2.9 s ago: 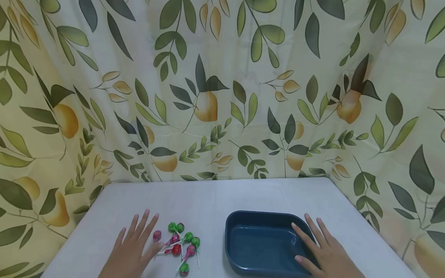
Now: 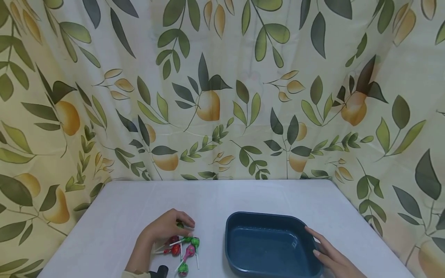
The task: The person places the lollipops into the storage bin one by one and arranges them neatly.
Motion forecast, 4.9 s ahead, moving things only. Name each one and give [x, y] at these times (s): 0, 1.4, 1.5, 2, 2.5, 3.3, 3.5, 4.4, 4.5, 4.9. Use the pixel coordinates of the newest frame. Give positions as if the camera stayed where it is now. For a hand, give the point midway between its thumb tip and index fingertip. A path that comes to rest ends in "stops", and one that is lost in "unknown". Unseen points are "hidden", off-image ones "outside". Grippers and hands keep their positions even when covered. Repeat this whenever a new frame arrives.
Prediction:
green lollipop: [187, 239] [188, 236] [188, 237] [188, 233] [190, 217] [203, 209] [209, 211] [232, 222] [236, 223] [242, 227]
left hand: [202, 231] [200, 236] [199, 236] [200, 231] [201, 212] [213, 206] [219, 206] [243, 216] [246, 218] [253, 224]

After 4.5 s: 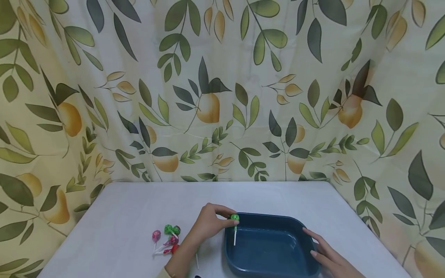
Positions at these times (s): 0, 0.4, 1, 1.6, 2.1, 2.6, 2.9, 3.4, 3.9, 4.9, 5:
green lollipop: [235, 222] [241, 227] [243, 231] [243, 231] [239, 232] stops
left hand: [245, 218] [252, 224] [254, 229] [252, 227] [251, 227] [254, 226] [253, 224] [246, 219] [224, 216] [182, 219] [181, 220]

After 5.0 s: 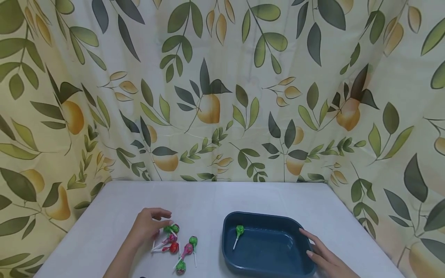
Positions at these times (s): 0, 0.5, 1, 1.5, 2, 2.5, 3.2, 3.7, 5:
green lollipop: [168, 230] [168, 230] [169, 229] [170, 227] [170, 226] [170, 222] [174, 220] [185, 213] [203, 212]
left hand: [180, 218] [177, 222] [176, 225] [177, 226] [176, 224] [176, 220] [181, 217] [191, 211] [210, 208]

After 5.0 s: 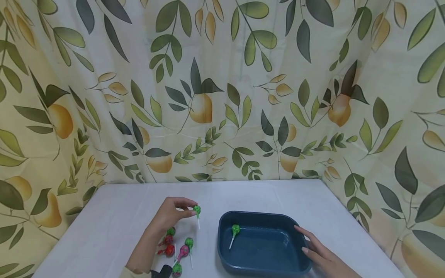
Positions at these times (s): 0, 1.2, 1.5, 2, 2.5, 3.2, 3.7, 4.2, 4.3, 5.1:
green lollipop: [197, 213] [221, 210] [228, 213] [237, 218] [245, 225] [245, 230] stops
left hand: [204, 209] [228, 206] [235, 208] [245, 214] [254, 221] [253, 226] [253, 227] [253, 225] [254, 225] [255, 220]

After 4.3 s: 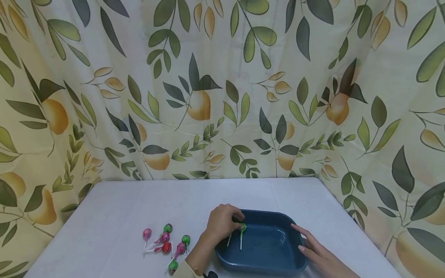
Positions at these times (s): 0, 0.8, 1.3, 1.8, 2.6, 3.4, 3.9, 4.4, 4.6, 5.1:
left hand: [251, 223] [253, 218] [249, 216] [226, 211] [196, 209] [168, 219] [160, 227] [159, 230] [158, 231] [157, 233]

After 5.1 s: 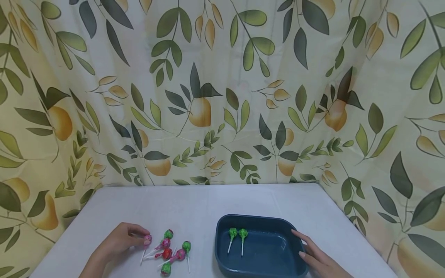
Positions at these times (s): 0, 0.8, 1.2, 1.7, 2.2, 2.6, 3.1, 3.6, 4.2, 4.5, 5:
pink lollipop: [147, 242] [146, 242] [147, 238] [149, 232] [160, 226] [174, 221] [189, 215] [200, 214] [215, 214] [218, 214] [230, 215]
left hand: [158, 238] [157, 238] [158, 234] [160, 230] [171, 224] [183, 218] [199, 211] [211, 210] [224, 210] [228, 211] [240, 212]

